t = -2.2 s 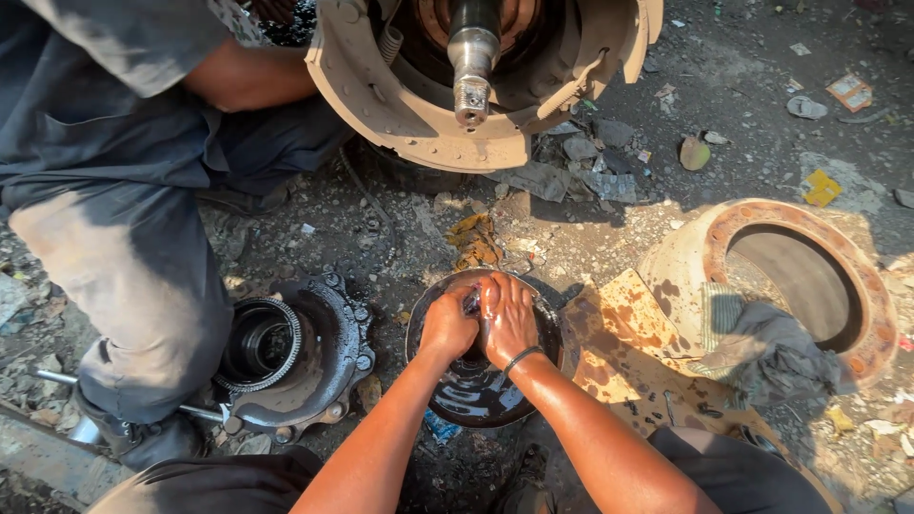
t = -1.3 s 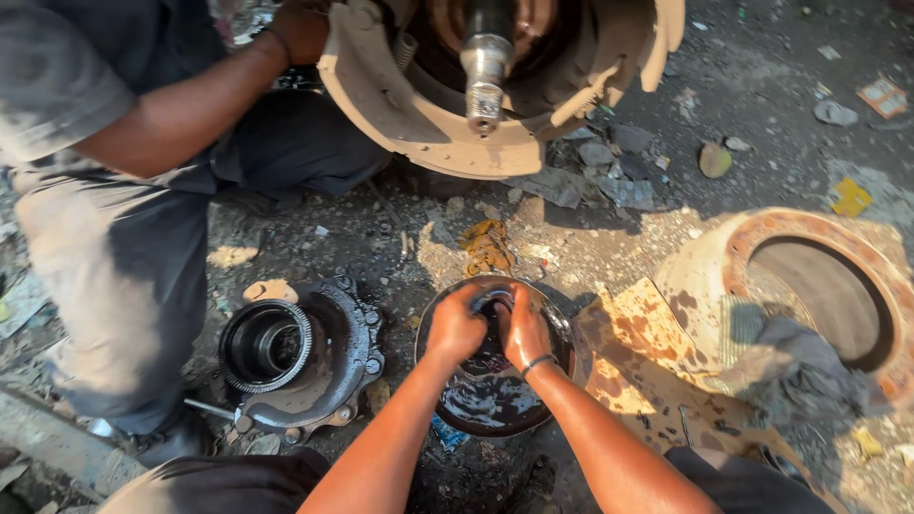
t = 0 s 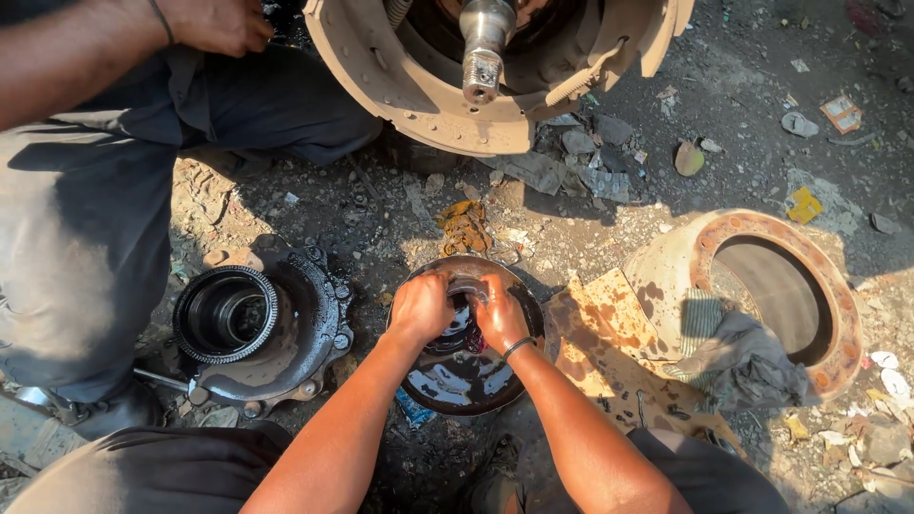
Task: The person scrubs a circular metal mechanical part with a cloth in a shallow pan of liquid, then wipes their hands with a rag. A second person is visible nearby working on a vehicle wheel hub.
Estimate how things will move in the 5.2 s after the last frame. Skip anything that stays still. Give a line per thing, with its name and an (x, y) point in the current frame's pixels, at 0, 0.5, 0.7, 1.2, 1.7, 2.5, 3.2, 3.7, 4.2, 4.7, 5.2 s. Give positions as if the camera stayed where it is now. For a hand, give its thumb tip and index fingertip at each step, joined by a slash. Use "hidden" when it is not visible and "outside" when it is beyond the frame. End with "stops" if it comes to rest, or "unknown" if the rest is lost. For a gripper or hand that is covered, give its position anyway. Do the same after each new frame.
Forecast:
circular metal bearing ring: (460, 308) (461, 285) (449, 284) (441, 310) (419, 313) (418, 320) (421, 319) (443, 287) (458, 288) (464, 307) (472, 290)
dark red scrubbing cloth: (473, 311) (458, 340) (469, 358) hidden hidden hidden hidden (444, 285) (465, 293) (474, 302) (468, 296)
left hand: (442, 304)/(445, 286) (441, 289)/(432, 259) (431, 299)/(427, 262) (444, 313)/(456, 279) (405, 311)/(395, 290) (402, 320)/(398, 297) (406, 320)/(403, 295) (438, 300)/(430, 276) (446, 281)/(445, 263) (457, 298)/(459, 268) (465, 276)/(462, 264)
right hand: (478, 300)/(484, 280) (458, 306)/(463, 301) (463, 326)/(462, 327) (470, 365)/(475, 332) (464, 375)/(447, 351) (473, 375)/(464, 356) (473, 376)/(466, 357) (447, 294)/(440, 288) (445, 309)/(442, 306) (489, 344)/(494, 342) (464, 319)/(452, 285)

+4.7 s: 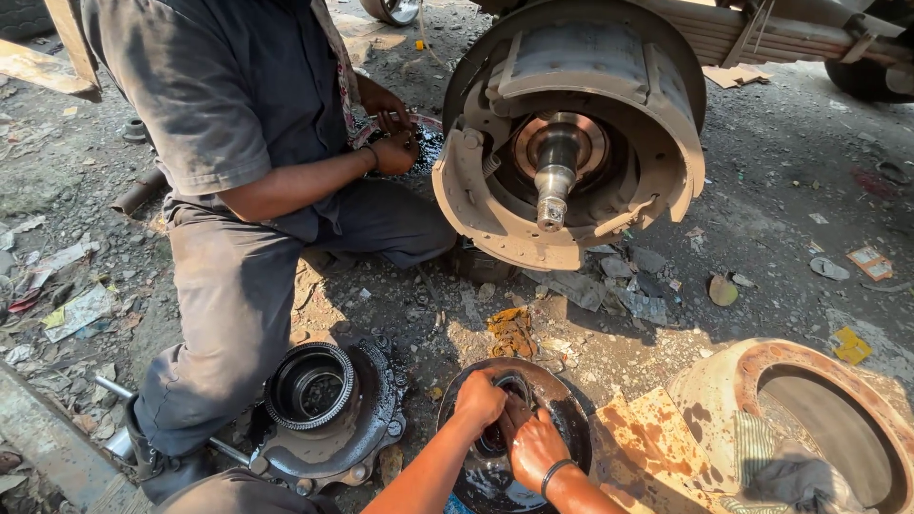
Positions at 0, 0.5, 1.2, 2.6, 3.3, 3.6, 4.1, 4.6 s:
circular metal bearing ring: (504, 405) (513, 389) (507, 405) (503, 401) (509, 393) (505, 391) (503, 404) (504, 407)
left hand: (499, 395)/(500, 369) (507, 376)/(504, 365) (513, 395)/(507, 381) (501, 374)/(497, 376) stops
right hand: (525, 448)/(529, 448) (503, 418)/(494, 384) (510, 442)/(507, 437) (505, 417)/(506, 412) (506, 390)/(500, 382) (509, 415)/(506, 409) (502, 391)/(500, 386) (579, 343)/(544, 351)

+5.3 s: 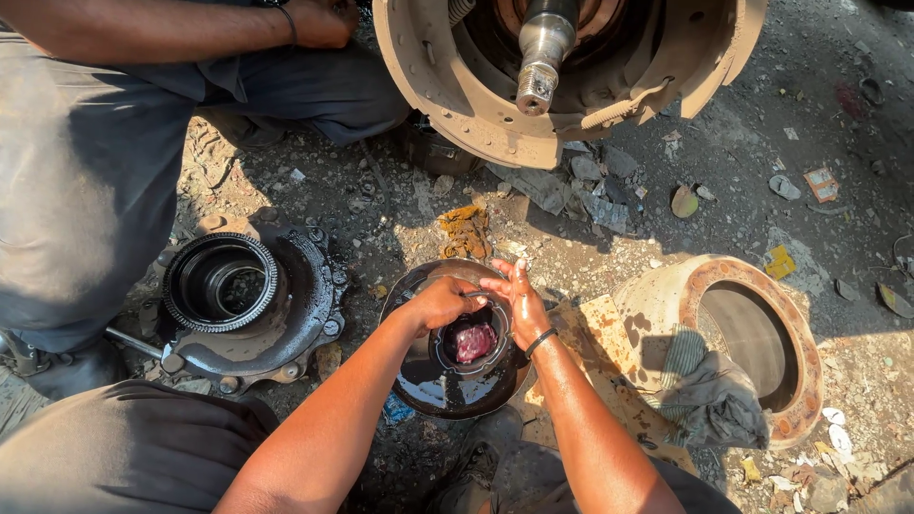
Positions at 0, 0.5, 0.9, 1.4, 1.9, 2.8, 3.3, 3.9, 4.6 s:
circular metal bearing ring: (473, 336) (474, 344) (437, 347) (435, 356) (433, 340) stops
dark red scrubbing cloth: (474, 341) (474, 350) (435, 354) (434, 360) (436, 343) stops
grey striped rag: (711, 397) (711, 397) (711, 397) (711, 397) (711, 397) (713, 409) (708, 310) (553, 246) (580, 317)
left hand: (484, 306)/(483, 306) (485, 310)/(485, 313) (442, 327)/(433, 319) (432, 339)/(422, 333) (468, 269)/(473, 277) (480, 296)/(487, 276) (657, 362)/(636, 254) (566, 243)/(585, 244) (619, 367)/(555, 337)
right hand: (523, 263)/(496, 262) (529, 271)/(502, 277) (492, 309)/(491, 324) (493, 284)/(489, 293) (541, 245)/(523, 242) (698, 403)/(730, 368) (822, 313)/(775, 282) (541, 317)/(588, 248) (615, 315)/(588, 280)

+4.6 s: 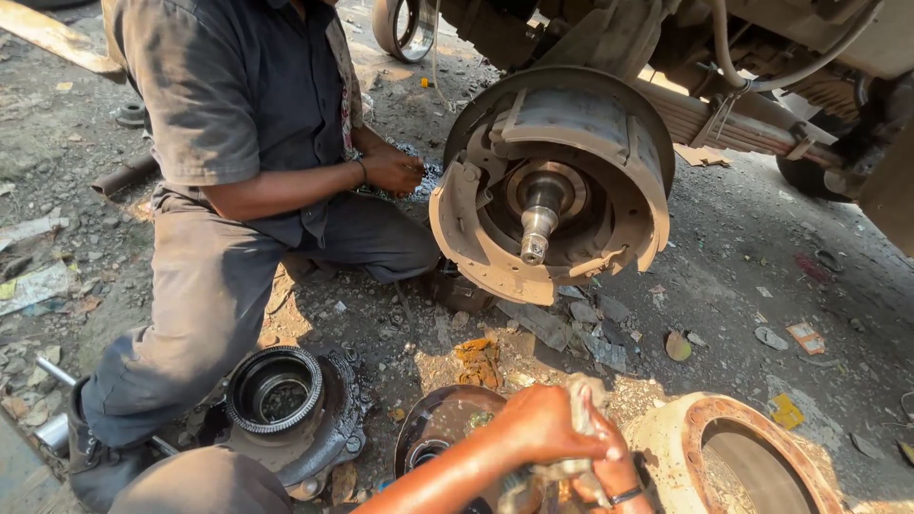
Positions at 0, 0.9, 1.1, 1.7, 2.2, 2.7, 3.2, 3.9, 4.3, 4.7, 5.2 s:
grey striped rag: (574, 428) (545, 463) (598, 443) (497, 431) (593, 405) (587, 422) (523, 373) (581, 455) (527, 381) (622, 478) (484, 355)
left hand: (604, 465)/(549, 440) (527, 312)/(621, 326) (578, 343)/(639, 352) (539, 401)/(547, 411) (590, 417)/(585, 401) (579, 428)/(575, 373) (524, 360)/(524, 344) (574, 445)/(560, 430) (528, 361)/(515, 352) (606, 468)/(600, 436) (492, 334)/(498, 333)
right hand: (603, 424)/(580, 396) (589, 401)/(553, 383) (642, 384)/(616, 366) (484, 466)/(496, 424) (614, 391)/(616, 389) (594, 386)/(570, 377) (597, 375)/(539, 366) (559, 418)/(535, 418) (518, 411)/(520, 410) (573, 395)/(537, 391) (631, 372)/(560, 340)

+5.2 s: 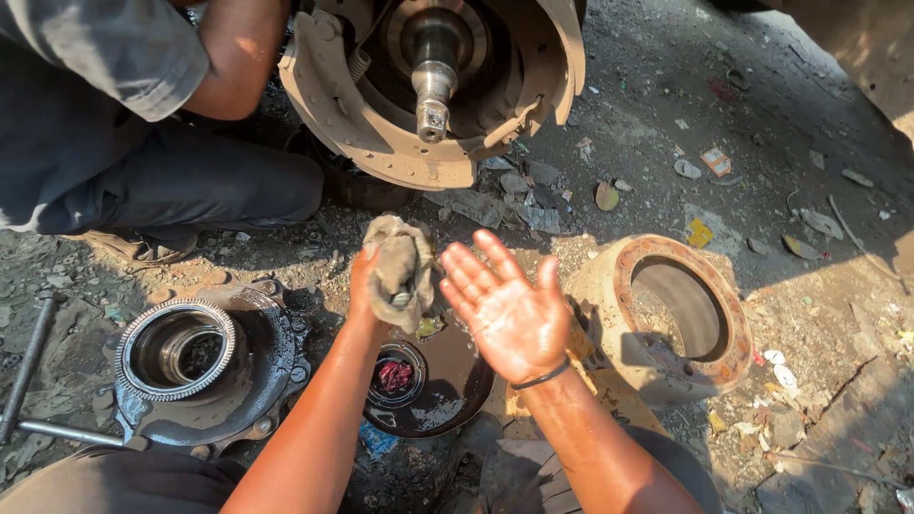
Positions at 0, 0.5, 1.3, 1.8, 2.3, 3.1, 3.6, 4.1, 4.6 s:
grey striped rag: (398, 271) (501, 320) (459, 274) (539, 300) (450, 291) (523, 296) (491, 268) (519, 310) (540, 342)
left hand: (404, 245)/(411, 242) (518, 305)/(535, 310) (452, 247)/(449, 244) (464, 241)/(544, 266) (480, 309)/(606, 322) (523, 362)/(533, 303) (517, 297)/(501, 231) (546, 330)/(540, 301) (588, 404)/(591, 355)
right hand: (551, 260)/(474, 239) (528, 282)/(529, 225) (437, 337)/(476, 251) (538, 265)/(522, 271) (561, 293)/(523, 304) (519, 283)/(524, 258) (511, 315)/(482, 286) (493, 322)/(493, 299) (504, 297)/(474, 294)

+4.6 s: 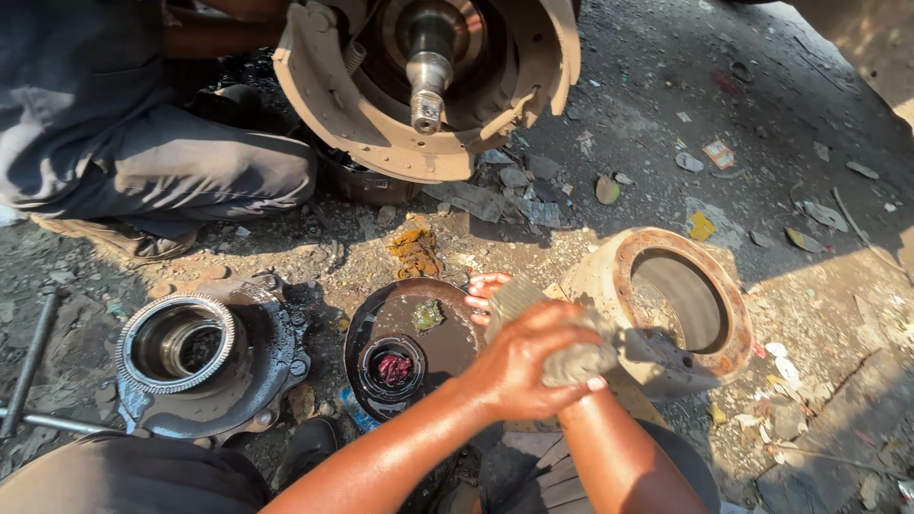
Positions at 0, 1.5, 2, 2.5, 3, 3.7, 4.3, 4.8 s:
grey striped rag: (550, 336) (504, 294) (395, 342) (451, 354) (547, 270) (548, 271) (577, 246) (746, 300)
left hand: (597, 398)/(601, 350) (477, 255)/(521, 266) (406, 230)/(461, 236) (443, 213)/(574, 232) (504, 302)/(538, 266) (536, 351)/(550, 287) (537, 310)/(541, 281) (510, 318)/(509, 299)
right hand: (513, 290)/(483, 287) (531, 259)/(562, 218) (408, 387)/(409, 365) (511, 279)/(484, 277) (594, 256)/(573, 239) (562, 246)/(550, 241) (609, 243)/(597, 234) (740, 326)/(751, 317)

